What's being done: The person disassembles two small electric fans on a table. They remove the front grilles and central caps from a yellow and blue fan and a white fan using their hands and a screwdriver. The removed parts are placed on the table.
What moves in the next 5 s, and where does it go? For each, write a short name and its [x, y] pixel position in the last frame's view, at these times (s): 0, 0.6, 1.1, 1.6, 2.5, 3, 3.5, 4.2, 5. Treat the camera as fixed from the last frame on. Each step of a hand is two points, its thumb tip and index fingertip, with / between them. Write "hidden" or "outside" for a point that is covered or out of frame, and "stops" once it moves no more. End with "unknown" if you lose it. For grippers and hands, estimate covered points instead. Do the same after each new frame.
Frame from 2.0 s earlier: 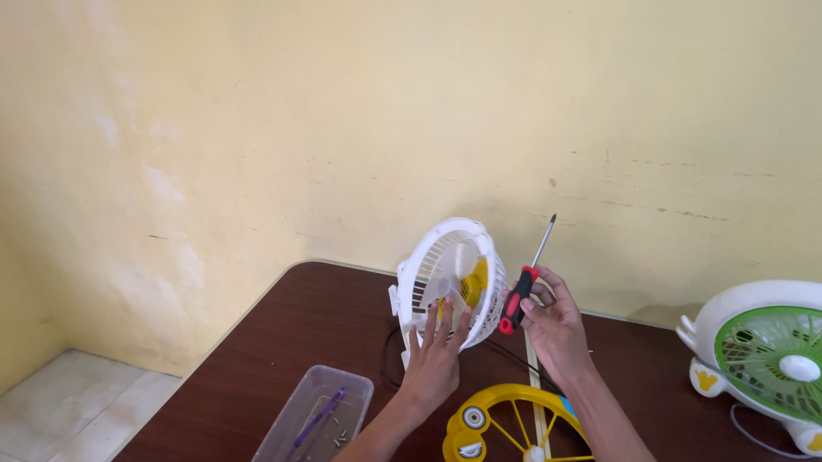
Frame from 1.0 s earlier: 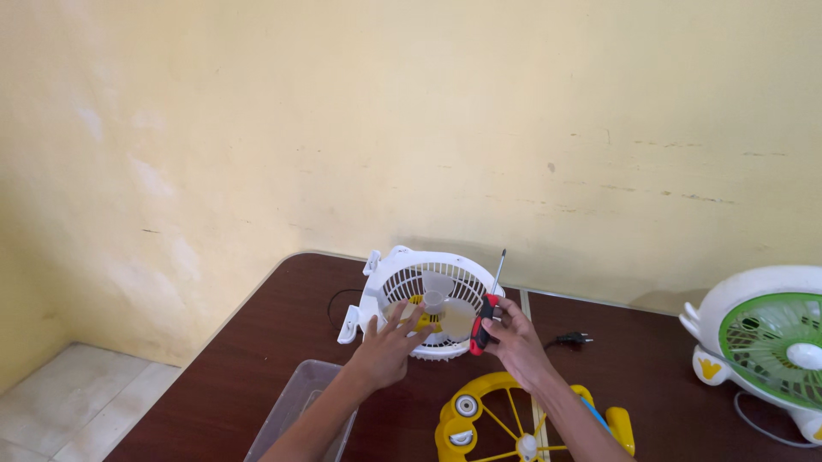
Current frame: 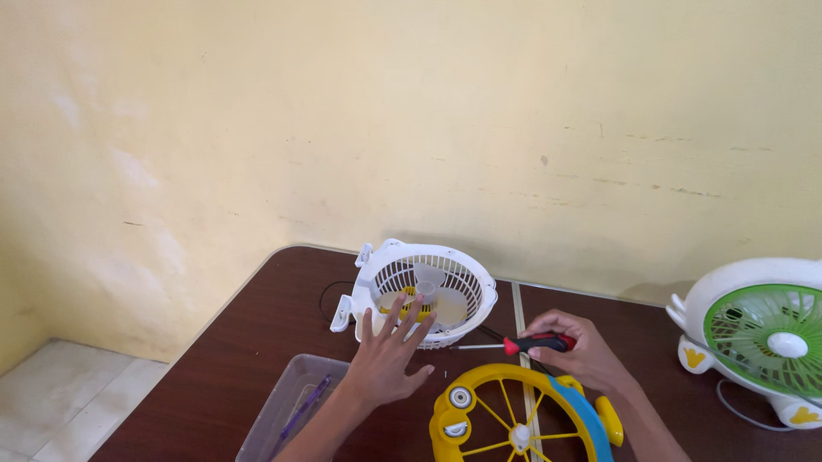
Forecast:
red and black screwdriver: [527, 344] [504, 352] [499, 356] [471, 357] [358, 380] [359, 372] [382, 359] [593, 403] outside
small metal screw: [446, 373] [446, 373] [443, 366] [412, 370] [326, 412] hidden hidden hidden hidden
left hand: [427, 372]/[429, 314] [428, 407]/[426, 342] [428, 417]/[424, 355] [393, 393]/[382, 337] [305, 407]/[296, 373] [308, 410]/[298, 379] [333, 407]/[322, 363] [472, 396]/[465, 337] outside/[583, 402]
right hand: [530, 353]/[530, 333] [502, 351]/[510, 342] [499, 351]/[509, 343] [482, 350]/[492, 339] [383, 372]/[391, 360] [384, 367]/[393, 356] [412, 357]/[421, 342] [568, 371]/[583, 359] [754, 441]/[773, 440]

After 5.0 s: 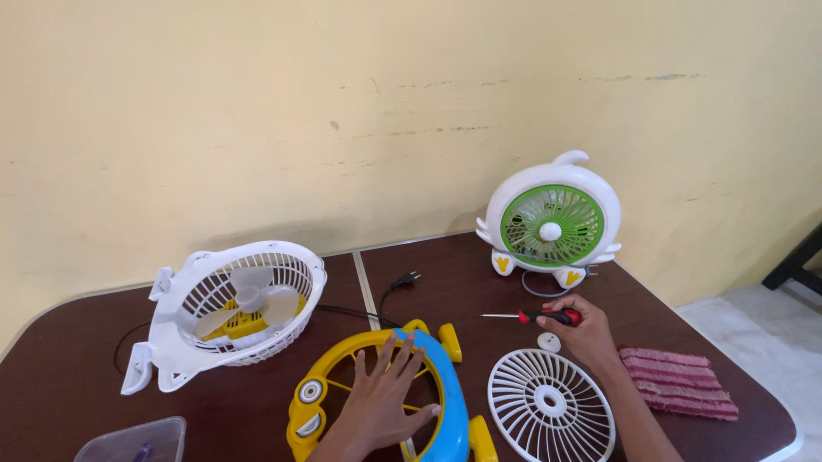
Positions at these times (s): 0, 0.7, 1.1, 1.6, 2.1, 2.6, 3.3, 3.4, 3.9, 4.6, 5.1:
red and black screwdriver: [542, 317] [560, 317] [558, 316] [552, 328] stops
purple toothbrush: [144, 453] [144, 453] [144, 453] [144, 453] [144, 453] outside [391, 380] [416, 361] [462, 349] [446, 316] [453, 334]
yellow and blue fan front frame: [383, 402] [383, 402] [383, 402] [383, 402] [383, 402] [383, 402] [383, 402] [383, 402] [383, 402] [376, 420] [375, 419]
left hand: [435, 413]/[416, 350] [429, 415]/[415, 359] [429, 413]/[414, 361] [379, 407]/[361, 357] outside outside [357, 408]/[354, 396] [387, 395]/[383, 385] [418, 419]/[399, 360] outside/[383, 385] outside/[376, 384]
right hand: [542, 322]/[552, 316] [561, 324]/[575, 314] [563, 328]/[575, 318] [539, 311]/[552, 302] [454, 331]/[458, 317] [464, 331]/[469, 320] [457, 359]/[466, 305] [453, 366]/[468, 304] [479, 327]/[472, 336] [458, 296]/[473, 267] [460, 313]/[469, 284]

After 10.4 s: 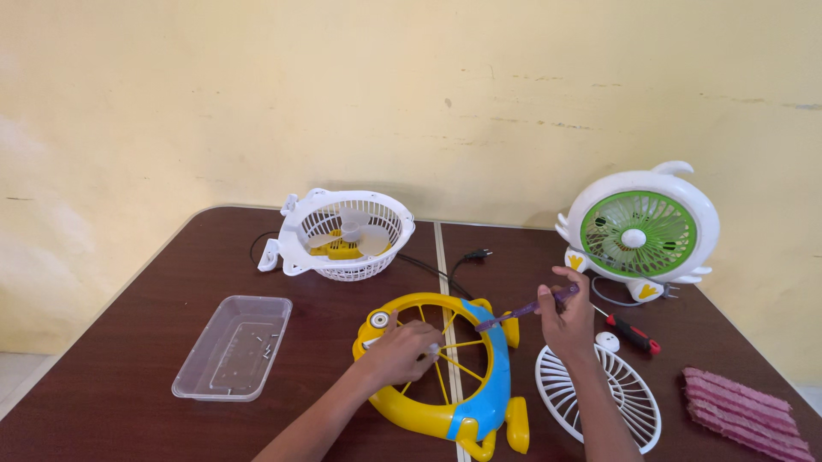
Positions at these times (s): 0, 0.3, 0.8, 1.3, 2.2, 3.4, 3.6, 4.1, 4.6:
purple toothbrush: [525, 309] [528, 308] [512, 319] [506, 322] [504, 319] [507, 321] [504, 315] [515, 308] [497, 313]
yellow and blue fan front frame: [434, 359] [430, 364] [421, 368] [425, 366] [425, 364] [427, 364] [427, 363] [424, 370] [419, 370]
left hand: [433, 359]/[437, 348] [434, 358]/[436, 356] [430, 368]/[437, 326] [433, 363]/[414, 315] [434, 361]/[424, 313] [434, 357]/[417, 319] [434, 351]/[417, 326] [427, 363]/[428, 343] [423, 362]/[432, 339]
right hand: [543, 291]/[557, 271] [548, 288]/[564, 271] [525, 295]/[535, 275] [515, 300]/[526, 276] [516, 299]/[525, 279] [517, 296]/[526, 279] [514, 296]/[524, 280] [531, 289]/[542, 275] [509, 299]/[519, 281]

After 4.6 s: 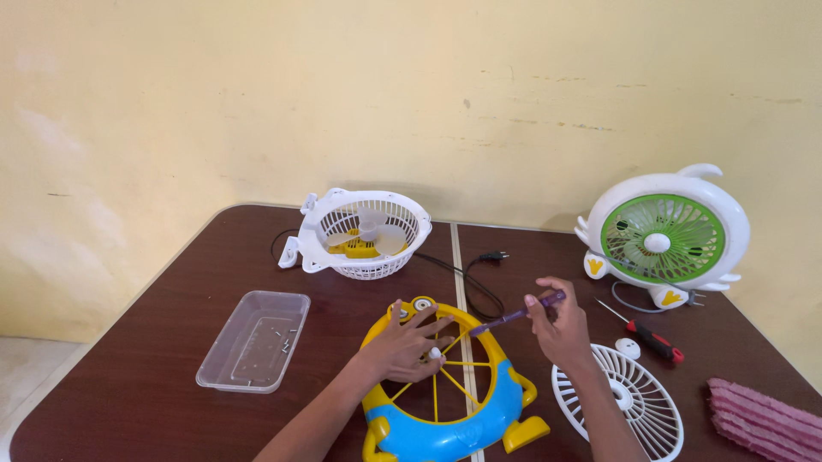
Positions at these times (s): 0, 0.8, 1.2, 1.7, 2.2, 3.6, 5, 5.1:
left hand: [440, 361]/[449, 338] [451, 370]/[442, 311] [448, 370]/[442, 313] [453, 371]/[441, 312] [453, 366]/[440, 327] [448, 372]/[449, 325] stops
right hand: [530, 300]/[540, 283] [528, 301]/[536, 285] [530, 302]/[538, 286] [532, 299]/[539, 284] [534, 298]/[539, 285] [530, 297]/[535, 285] [539, 293]/[545, 283] [545, 290]/[551, 281]

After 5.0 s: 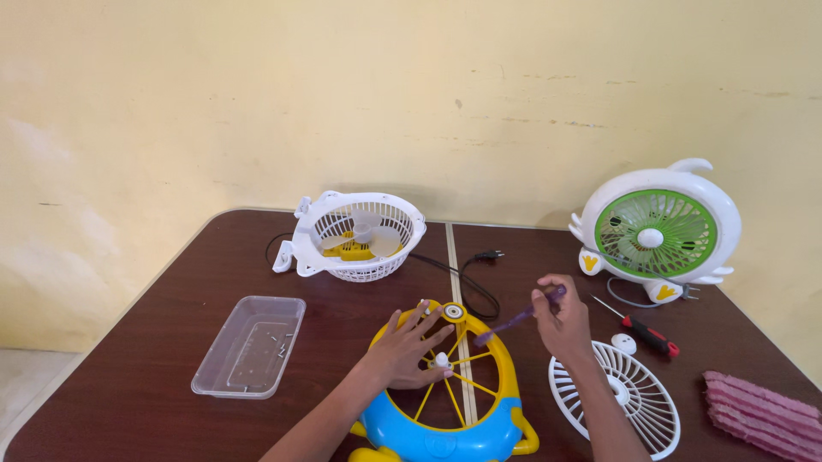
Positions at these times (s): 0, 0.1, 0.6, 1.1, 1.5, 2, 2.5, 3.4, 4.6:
purple toothbrush: [520, 317] [526, 319] [527, 319] [522, 318] [503, 323] [506, 323] [515, 310] [515, 308] [505, 311]
left hand: [449, 375]/[448, 327] [449, 375]/[448, 327] [450, 376]/[447, 327] [450, 375]/[446, 327] [449, 375]/[447, 327] [450, 376]/[447, 326] [439, 359]/[442, 311] [438, 366]/[435, 314] [438, 373]/[436, 315]
right hand: [535, 293]/[541, 282] [540, 289]/[546, 280] [546, 291]/[550, 284] [544, 289]/[546, 286] [522, 296]/[526, 292] [528, 295]/[531, 290] [538, 290]/[543, 287] [535, 287]/[540, 285] [522, 290]/[526, 285]

